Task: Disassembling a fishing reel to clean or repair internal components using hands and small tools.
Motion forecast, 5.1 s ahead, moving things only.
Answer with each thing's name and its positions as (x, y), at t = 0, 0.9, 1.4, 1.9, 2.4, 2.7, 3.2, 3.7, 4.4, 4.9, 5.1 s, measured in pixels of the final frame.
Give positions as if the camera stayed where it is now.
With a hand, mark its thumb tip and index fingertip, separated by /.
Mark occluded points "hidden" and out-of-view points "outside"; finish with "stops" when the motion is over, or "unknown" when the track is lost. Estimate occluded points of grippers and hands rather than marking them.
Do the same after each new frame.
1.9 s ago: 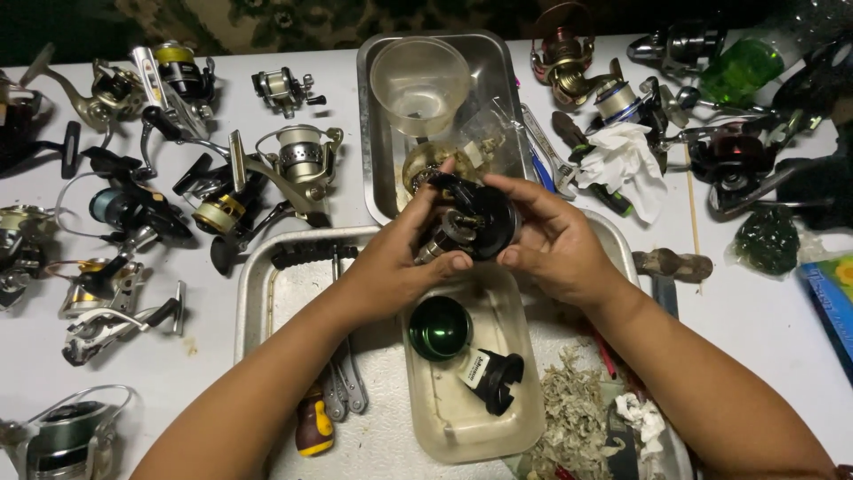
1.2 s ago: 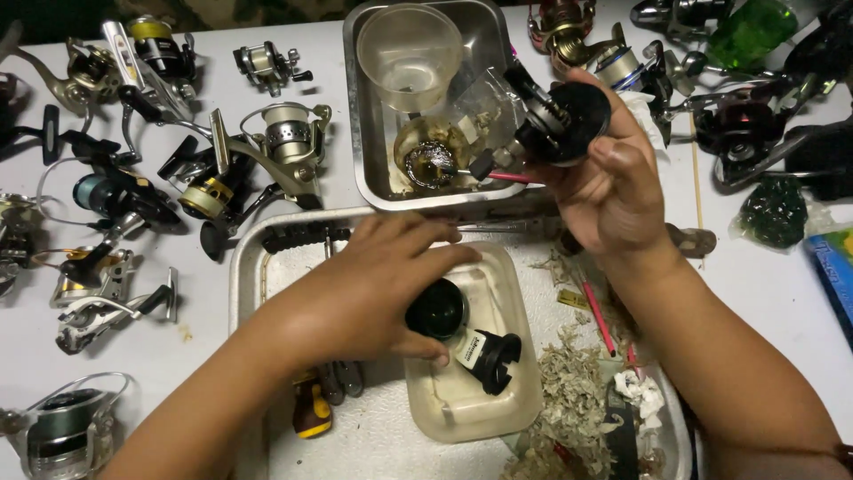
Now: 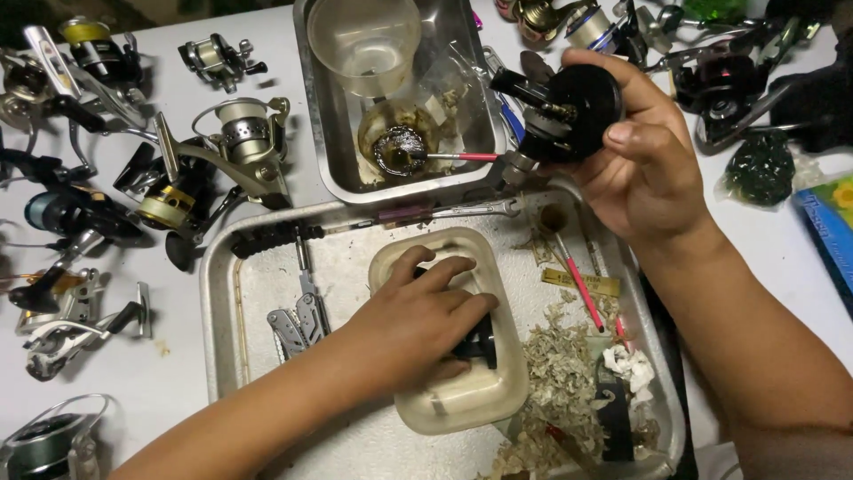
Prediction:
black spincast reel body with crank: (566, 116) (534, 156) (522, 174) (518, 184) (509, 191) (505, 200) (508, 201) (508, 196) (531, 164) stops
black reel rear cover with white button: (476, 339) (435, 262) (402, 226) (396, 218) (414, 248) (419, 261) (421, 264) (418, 268) (407, 244) stops
left hand: (467, 378)/(491, 306) (441, 297)/(446, 222) (428, 270)/(407, 179) (401, 260)/(395, 173) (419, 289)/(403, 208) (398, 283)/(407, 227) (424, 284)/(404, 228) (426, 306)/(419, 223) (413, 277)/(388, 215) (413, 271)/(404, 215) (414, 270)/(399, 219)
right hand: (612, 136)/(571, 62) (576, 177)/(543, 101) (562, 189)/(522, 123) (557, 207)/(527, 138) (537, 223)/(521, 158) (533, 236)/(519, 174) (533, 245)/(524, 167) (538, 238)/(528, 160) (570, 194)/(544, 118) (564, 197)/(539, 119) (560, 200)/(539, 119)

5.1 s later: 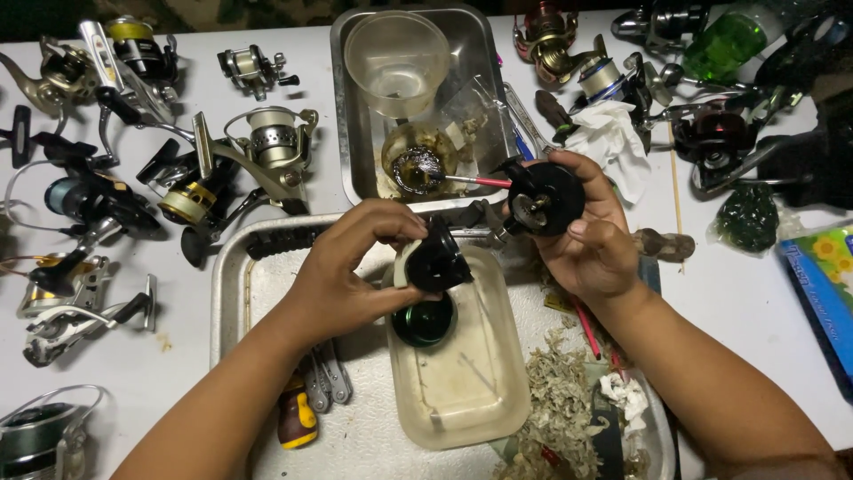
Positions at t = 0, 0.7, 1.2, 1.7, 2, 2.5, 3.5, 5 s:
black spincast reel body with crank: (541, 199) (538, 202) (537, 202) (538, 201) (539, 202) (539, 202) (529, 210) (517, 210)
black reel rear cover with white button: (432, 260) (426, 243) (380, 241) (388, 249) (394, 261) (382, 255) (404, 231) (401, 224)
left hand: (433, 285)/(424, 235) (424, 272)/(411, 210) (343, 214)/(395, 203) (353, 209)/(405, 216) (360, 220)/(407, 229) (342, 203)/(403, 230) (375, 214)/(401, 195) (396, 226)/(401, 190)
right hand: (572, 231)/(556, 155) (565, 236)/(555, 158) (567, 238)/(558, 161) (566, 236)/(560, 161) (565, 238)/(558, 163) (563, 236)/(558, 163) (550, 247)/(556, 175) (521, 250)/(542, 181)

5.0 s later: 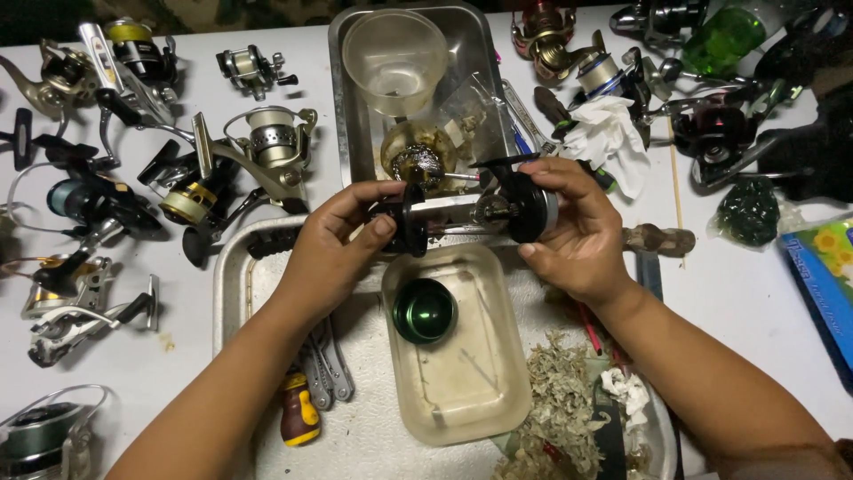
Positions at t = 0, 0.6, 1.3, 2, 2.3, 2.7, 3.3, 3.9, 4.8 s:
black spincast reel body with crank: (517, 207) (499, 225) (537, 192) (541, 187) (544, 186) (549, 183) stops
black reel rear cover with white button: (401, 221) (428, 239) (487, 375) (478, 398) (468, 393) stops
green metal reel cone: (424, 311) (424, 311) (424, 311) (424, 311) (424, 311) (431, 319) (412, 216) (445, 280) (448, 286)
left hand: (396, 223)/(401, 188) (434, 256)/(424, 205) (494, 385)/(517, 345) (456, 430)/(472, 383) (450, 400)/(483, 311) (423, 364)/(461, 281) (384, 238)/(405, 185) (441, 337)/(421, 247) (450, 336)/(450, 259)
right hand: (521, 247)/(542, 177) (495, 270)/(517, 208) (549, 228)/(565, 163) (553, 227)/(564, 158) (556, 225)/(568, 157) (560, 222)/(572, 153) (562, 213)/(575, 146) (563, 214)/(573, 147) (559, 214)/(568, 146)

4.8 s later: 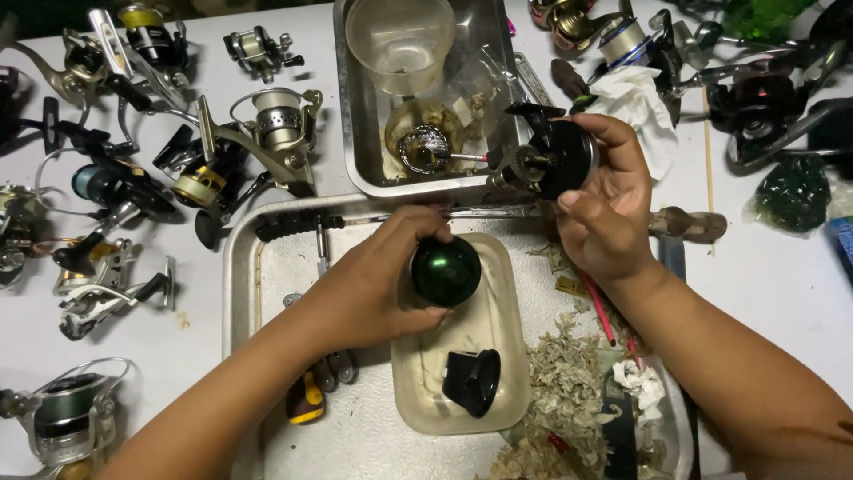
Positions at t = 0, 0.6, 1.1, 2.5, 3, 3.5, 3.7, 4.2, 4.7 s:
black spincast reel body with crank: (553, 157) (550, 159) (529, 174) (465, 211) (467, 212) (467, 212) (470, 212) (466, 211) (498, 212)
green metal reel cone: (445, 271) (467, 298) (459, 300) stops
left hand: (449, 322)/(450, 243) (455, 339)/(486, 276) (496, 269)/(461, 126) (469, 251)/(455, 159) (466, 252)/(456, 161) (472, 261)/(454, 159) (472, 259)/(456, 160) (467, 257)/(450, 166) (461, 198)/(499, 166)
right hand: (566, 196)/(578, 122) (565, 198)/(575, 125) (546, 214)/(561, 135) (497, 247)/(502, 201) (508, 208)/(495, 179) (501, 246)/(501, 196) (526, 237)/(518, 205) (508, 222)/(500, 177) (523, 200)/(498, 167)

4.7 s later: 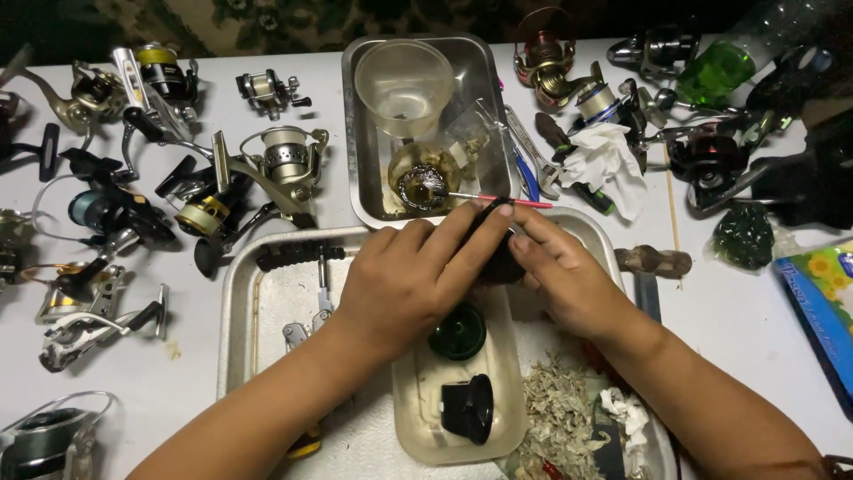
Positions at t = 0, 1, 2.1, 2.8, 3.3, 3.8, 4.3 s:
black spincast reel body with crank: (498, 248) (473, 261) (469, 247) (450, 235) (397, 200) (421, 203) (445, 226)
left hand: (470, 234)/(505, 207) (476, 316)/(465, 184) (482, 297)/(484, 216) (467, 278)/(460, 199) (359, 171)/(421, 175) (414, 194)/(424, 176) (444, 222)/(433, 187)
right hand: (519, 238)/(494, 206) (494, 303)/(499, 233) (500, 266)/(493, 242) (503, 261)/(490, 226) (511, 255)/(499, 213) (487, 267)/(478, 225) (482, 258)/(472, 253)

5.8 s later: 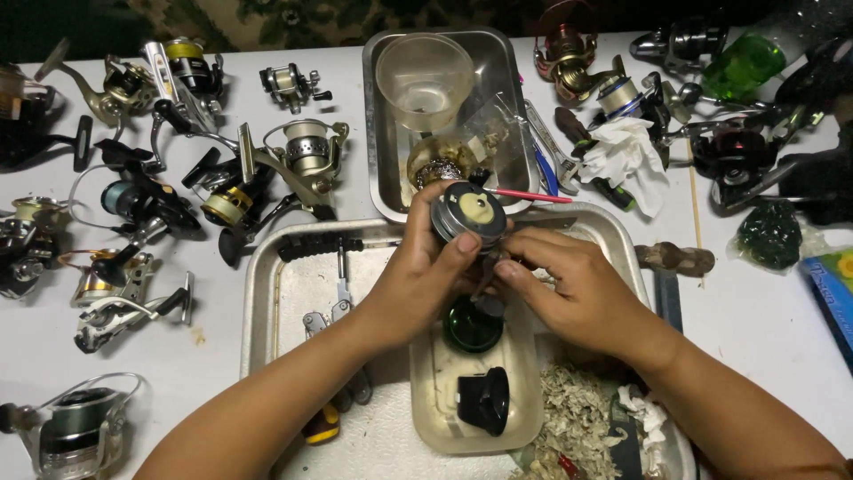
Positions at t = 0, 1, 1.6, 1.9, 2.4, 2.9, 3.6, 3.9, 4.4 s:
black spincast reel body with crank: (469, 224) (501, 256) (463, 221) (462, 218) (462, 217) (460, 220) (467, 224) stops
left hand: (472, 239)/(457, 185) (512, 301)/(501, 212) (447, 221)/(461, 189) (434, 201)/(499, 203) (429, 199)/(499, 205) (448, 225)/(461, 186) (465, 243)/(457, 184) stops
right hand: (501, 268)/(492, 259) (517, 286)/(533, 299) (500, 279)/(505, 246) (499, 284)/(508, 240) (497, 292)/(506, 243) (510, 266)/(504, 251) (506, 267)/(503, 247) (505, 263)/(500, 245) (500, 275)/(501, 260)

